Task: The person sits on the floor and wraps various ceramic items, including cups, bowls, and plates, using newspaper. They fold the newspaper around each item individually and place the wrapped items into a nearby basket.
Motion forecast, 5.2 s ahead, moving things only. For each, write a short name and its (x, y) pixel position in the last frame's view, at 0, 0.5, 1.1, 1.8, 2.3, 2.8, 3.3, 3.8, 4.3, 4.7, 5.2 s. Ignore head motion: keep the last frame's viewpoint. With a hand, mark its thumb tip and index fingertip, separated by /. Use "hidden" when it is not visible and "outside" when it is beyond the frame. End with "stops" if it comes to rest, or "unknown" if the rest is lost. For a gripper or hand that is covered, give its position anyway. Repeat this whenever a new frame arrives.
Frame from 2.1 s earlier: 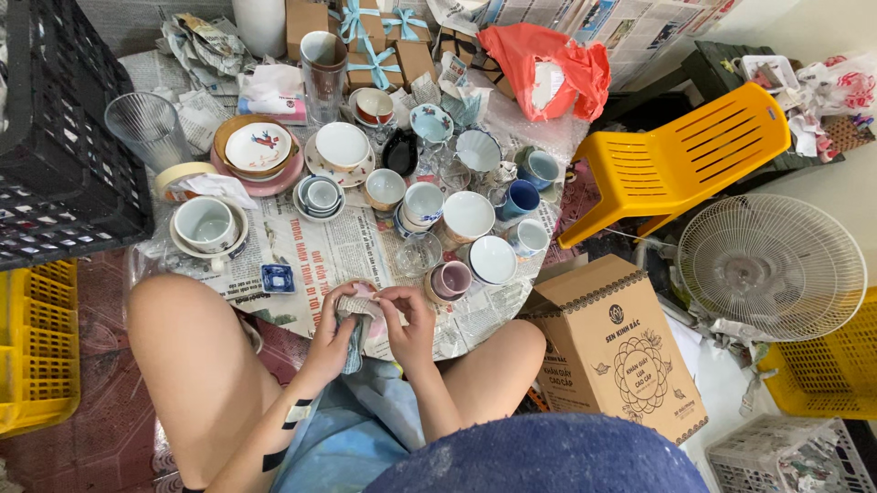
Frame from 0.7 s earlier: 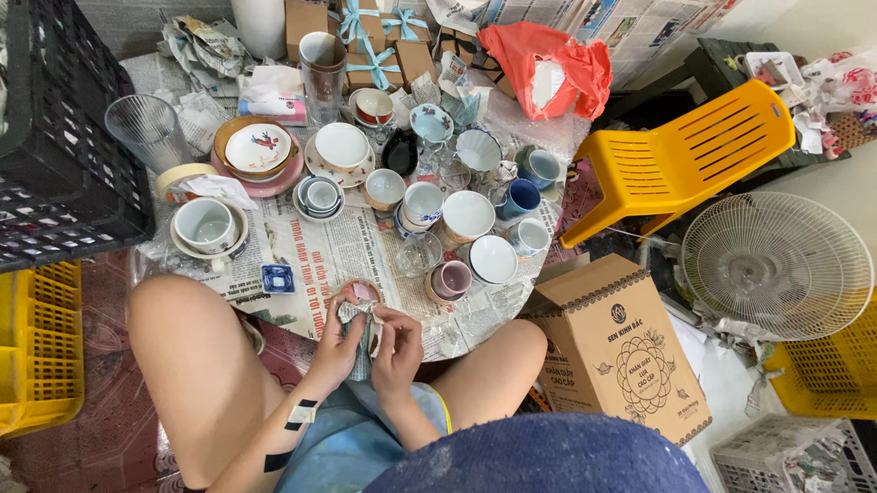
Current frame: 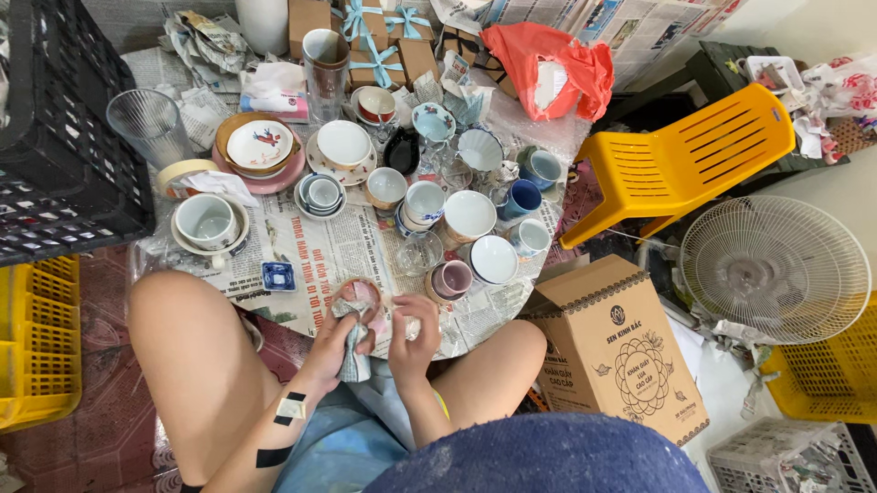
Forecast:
small blue-grey ribbed ceramic bottle: (355, 346) (357, 347) (359, 352) (365, 360) (373, 341) (344, 366) (358, 329) (362, 325) (344, 323) (338, 320) (354, 323)
left hand: (355, 315)/(356, 296) (358, 315)/(361, 301) (361, 318)/(358, 298) (375, 351)/(359, 302) (378, 350)/(374, 307) (354, 334)/(369, 350) (368, 330)/(357, 314) (372, 328)/(363, 316) (360, 322)/(345, 304) (353, 323)/(325, 294) (365, 337)/(340, 308)
right hand: (396, 311)/(400, 312) (368, 328)/(375, 328) (372, 353)/(368, 348) (383, 332)/(373, 314) (398, 310)/(397, 293) (364, 346)/(362, 304) (392, 313)/(387, 289) (391, 332)/(388, 305) (385, 325)/(395, 324) (402, 319)/(408, 321) (427, 309)/(429, 301)

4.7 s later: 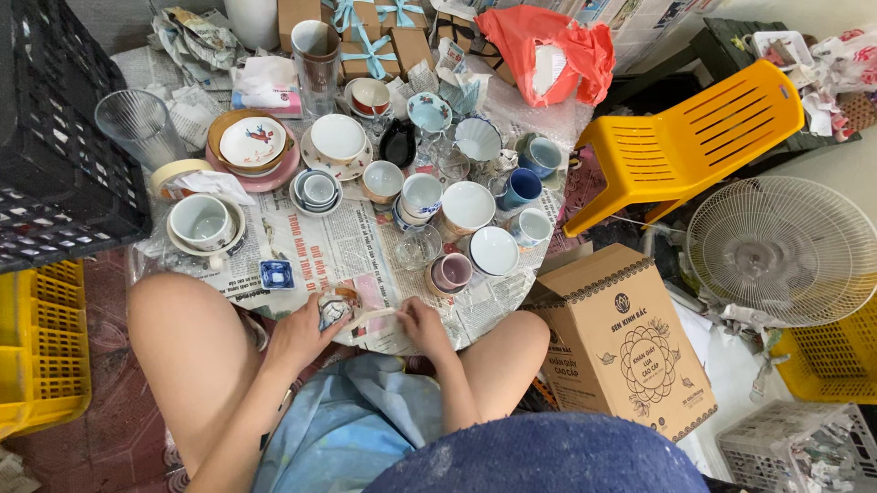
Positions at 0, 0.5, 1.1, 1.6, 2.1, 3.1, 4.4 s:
small blue-grey ribbed ceramic bottle: (333, 316) (349, 319) (361, 320) (363, 307) (362, 304) (352, 350) (359, 328)
left hand: (348, 319)/(319, 291) (361, 333)/(335, 304) (367, 331)/(347, 305) (373, 320)/(353, 300) (373, 319)/(352, 302) (343, 309)/(367, 325) (363, 329)/(377, 319)
right hand: (398, 314)/(404, 316) (423, 304)/(425, 295) (377, 325)/(379, 314) (381, 320)/(382, 315) (375, 325)/(380, 322) (403, 317)/(406, 320) (367, 328)/(370, 326)

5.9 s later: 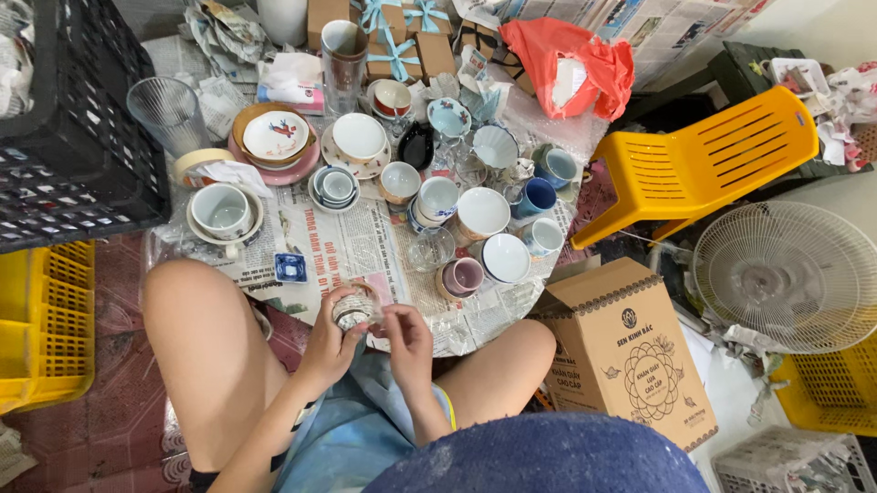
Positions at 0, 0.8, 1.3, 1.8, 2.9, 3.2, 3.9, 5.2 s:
small blue-grey ribbed ceramic bottle: (354, 323) (345, 316) (352, 334) (361, 339) (361, 349) (390, 324) (425, 298) (507, 170)
left hand: (366, 322)/(348, 290) (355, 313)/(352, 280) (354, 305)/(363, 296) (354, 308)/(363, 297) (372, 342)/(380, 339) (370, 311)/(386, 307) (418, 305)/(421, 269) (314, 227)/(310, 219)
right hand: (385, 313)/(382, 308) (365, 319)/(360, 324) (365, 314)/(379, 308) (378, 319)/(377, 319) (378, 329)/(373, 302) (410, 326)/(412, 301) (420, 313)/(435, 282) (489, 186)/(503, 167)

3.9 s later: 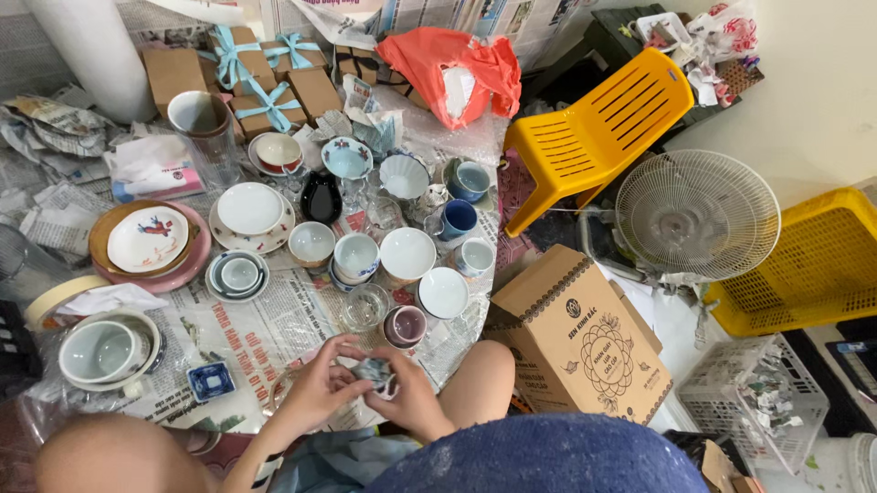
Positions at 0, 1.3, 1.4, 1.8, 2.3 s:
small blue-grey ribbed ceramic bottle: (370, 373) (421, 197) (418, 202) stops
left hand: (364, 383)/(358, 340) (215, 344)/(206, 337) (171, 353)/(158, 347) (209, 364)/(200, 359) (237, 386)/(216, 370)
right hand: (368, 393)/(375, 352) (408, 218)/(416, 195) stops

